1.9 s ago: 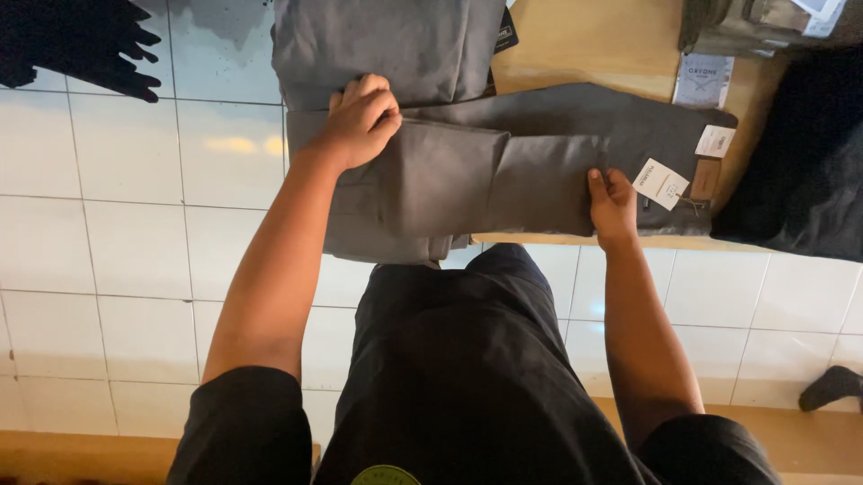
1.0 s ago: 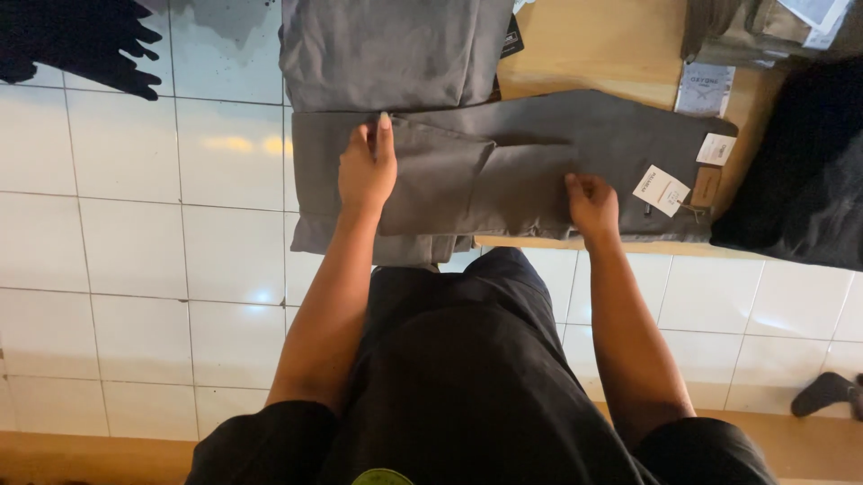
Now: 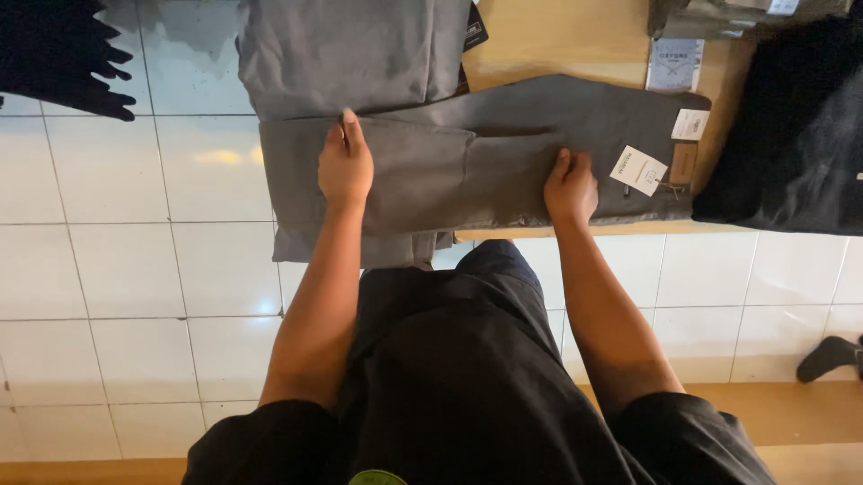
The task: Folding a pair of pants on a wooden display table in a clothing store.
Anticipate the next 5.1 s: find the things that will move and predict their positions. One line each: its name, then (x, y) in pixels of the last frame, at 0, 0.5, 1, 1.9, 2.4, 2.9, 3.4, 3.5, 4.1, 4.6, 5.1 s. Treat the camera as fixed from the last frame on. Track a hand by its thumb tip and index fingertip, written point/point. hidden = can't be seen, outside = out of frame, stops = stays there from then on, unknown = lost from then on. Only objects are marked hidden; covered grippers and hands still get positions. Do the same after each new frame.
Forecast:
grey pants with hang tags: (492, 164) (492, 162) (498, 170) (497, 169) (504, 168) (499, 165) (497, 161) (500, 159) (506, 153) (459, 159) (478, 155)
left hand: (350, 117)/(353, 134) (359, 132)/(343, 131) (427, 182)/(405, 143) (413, 179)/(398, 143) (411, 155)/(403, 122) (386, 127)/(378, 127) (379, 125)/(367, 128) (381, 126)/(367, 126) (494, 270)/(435, 176) (173, 200)/(170, 203) (246, 211)/(229, 231)
right hand: (562, 153)/(567, 166) (561, 159)/(571, 157) (587, 163)/(595, 164) (607, 164)/(617, 165) (604, 167)/(613, 168) (466, 136)/(464, 113) (416, 159)/(416, 128) (438, 167)/(448, 137) (453, 187)/(452, 166) (459, 202)/(452, 193) (603, 211)/(609, 215)

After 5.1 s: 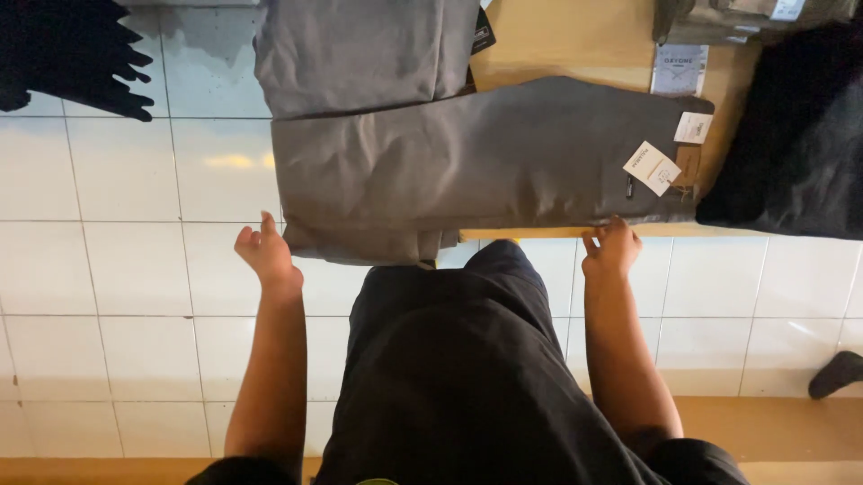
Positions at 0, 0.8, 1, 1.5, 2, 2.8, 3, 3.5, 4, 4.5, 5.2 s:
grey pants with hang tags: (492, 159) (487, 177) (483, 238) (485, 140) (470, 140) (470, 138) (460, 147) (437, 150) (415, 163) (443, 160) (450, 154)
left hand: (265, 209)/(247, 229) (275, 208)/(279, 185) (222, 251)/(237, 223) (298, 94)/(294, 100) (330, 213)/(342, 215) (328, 209)/(316, 215) (340, 207)/(286, 186) (242, 200)/(240, 175) (147, 106)/(160, 88) (359, 163)/(364, 147) (381, 101)/(367, 97)
right hand: (616, 216)/(623, 220) (677, 198)/(682, 200) (715, 217)/(714, 211) (696, 111)/(691, 123) (593, 221)/(592, 230) (621, 213)/(641, 220) (561, 176)/(582, 169) (334, 130)/(311, 118) (339, 101)/(323, 74) (511, 137)/(516, 109) (529, 107)/(528, 98)

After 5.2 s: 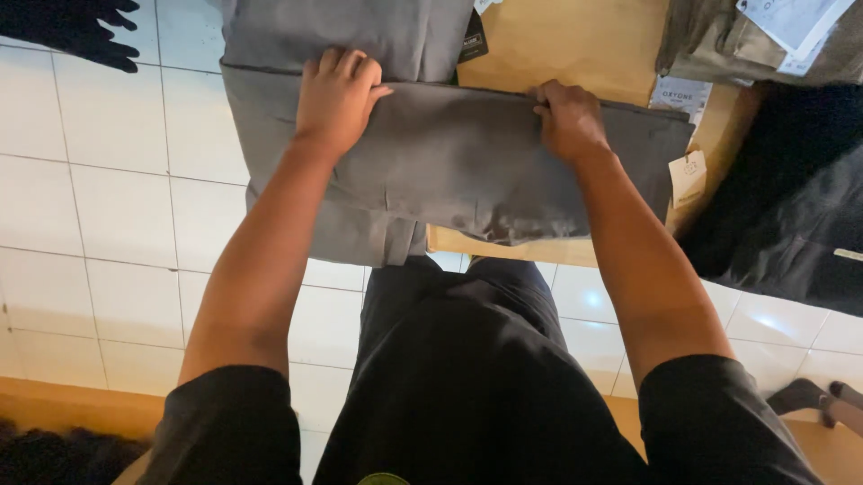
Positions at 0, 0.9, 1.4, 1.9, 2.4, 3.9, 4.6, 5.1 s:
grey pants with hang tags: (452, 155) (475, 160) (474, 171) (449, 175) (412, 180) (404, 177) (404, 194) (456, 197)
left hand: (384, 87)/(369, 81) (415, 207)/(390, 216) (461, 240)/(450, 236) (493, 245)/(481, 245) (389, 218)/(387, 217) (306, 183)/(328, 184) (300, 180)/(285, 199) (474, 160)/(474, 141)
right hand: (544, 113)/(545, 104) (605, 199)/(632, 183) (636, 147)/(662, 114) (649, 147)/(650, 128) (426, 134)/(422, 107) (399, 81)/(413, 89) (565, 172)/(588, 146) (562, 153)/(568, 138)

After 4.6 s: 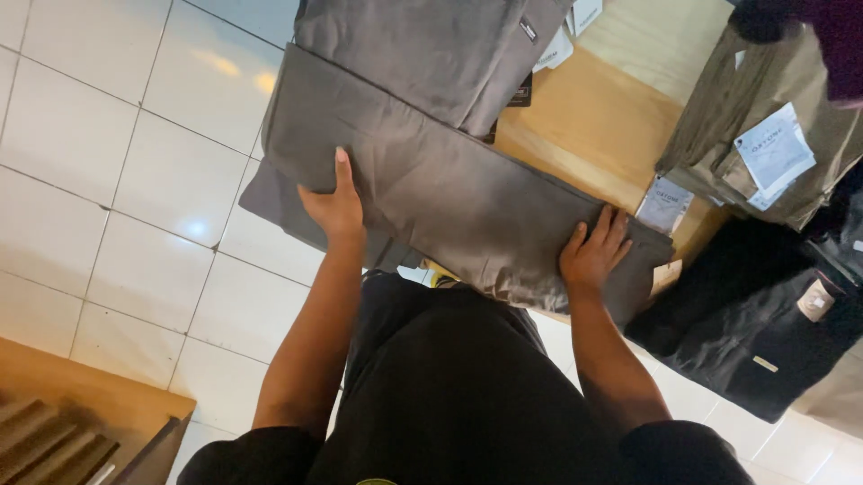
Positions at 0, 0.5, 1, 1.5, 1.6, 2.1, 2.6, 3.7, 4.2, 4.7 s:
grey pants with hang tags: (452, 195) (491, 212) (506, 216) (473, 199) (465, 198) (468, 191) (475, 198) (476, 198) (473, 188) (465, 199)
left hand: (350, 149)/(321, 163) (522, 186)/(527, 169) (533, 158)/(526, 158) (479, 264)/(458, 271) (469, 261)/(458, 274) (469, 245)/(469, 258) (431, 234)/(448, 255) (486, 245)/(486, 209) (387, 176)/(382, 137) (296, 128)/(304, 141)
right hand: (582, 223)/(608, 206) (586, 206)/(595, 194) (604, 203)/(602, 197) (549, 172)/(560, 166) (545, 168)/(553, 169) (495, 289)/(510, 268) (519, 293)/(508, 284) (579, 234)/(609, 210) (521, 177)/(544, 156) (522, 189)/(554, 169)

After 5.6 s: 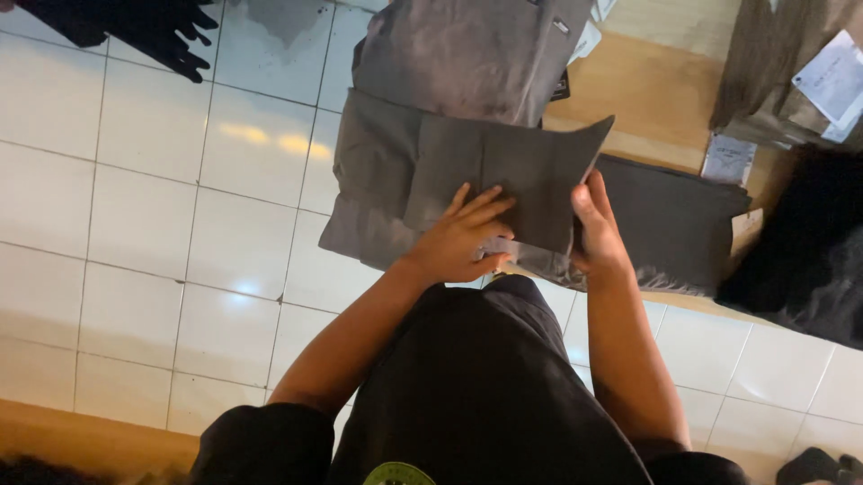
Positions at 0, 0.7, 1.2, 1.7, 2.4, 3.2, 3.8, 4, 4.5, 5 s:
left hand: (507, 258)/(508, 236) (437, 166)/(419, 166) (413, 158)/(403, 174) (426, 147)/(414, 167) (479, 179)/(483, 148) (493, 190)/(502, 157) (494, 193)/(487, 150) (492, 192)/(486, 153) (448, 186)/(438, 147) (316, 161)/(319, 175)
right hand: (581, 188)/(580, 162) (524, 238)/(545, 202) (515, 219)/(565, 201) (598, 221)/(597, 226) (626, 220)/(624, 229) (510, 198)/(522, 164) (622, 205)/(645, 182) (546, 194)/(571, 163) (582, 196)/(601, 171) (527, 212)/(524, 204)

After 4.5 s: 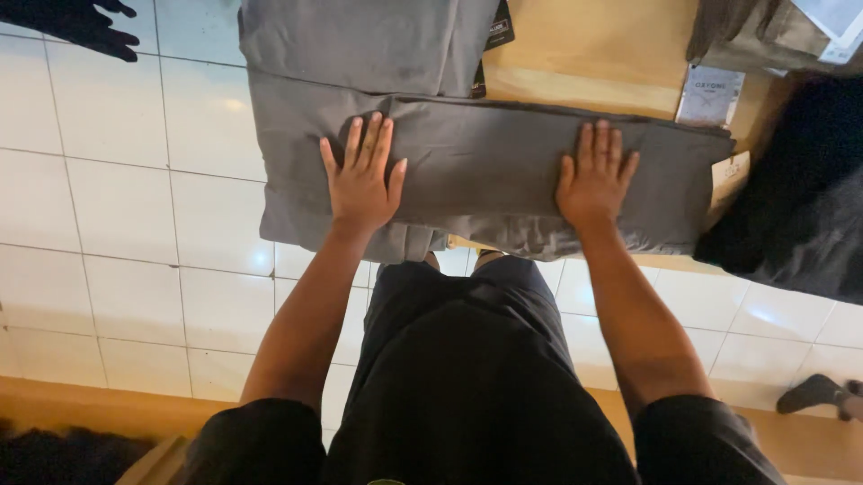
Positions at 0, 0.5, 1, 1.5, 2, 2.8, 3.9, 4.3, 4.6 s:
grey pants with hang tags: (492, 172) (503, 174) (473, 166) (523, 185) (563, 187) (553, 184) stops
left hand: (405, 164)/(388, 122) (264, 148)/(279, 160) (226, 142)/(222, 145) (490, 242)/(490, 235) (395, 139)/(384, 118) (412, 120)/(403, 102) (404, 120)/(387, 109) (406, 112)/(388, 94) (457, 174)/(459, 139)
right hand: (564, 159)/(587, 126) (499, 184)/(494, 176) (413, 181)/(411, 139) (641, 132)/(542, 97) (634, 173)/(612, 190) (625, 178)/(641, 172) (631, 158)/(636, 165) (613, 160)/(630, 163) (616, 164)/(637, 167)

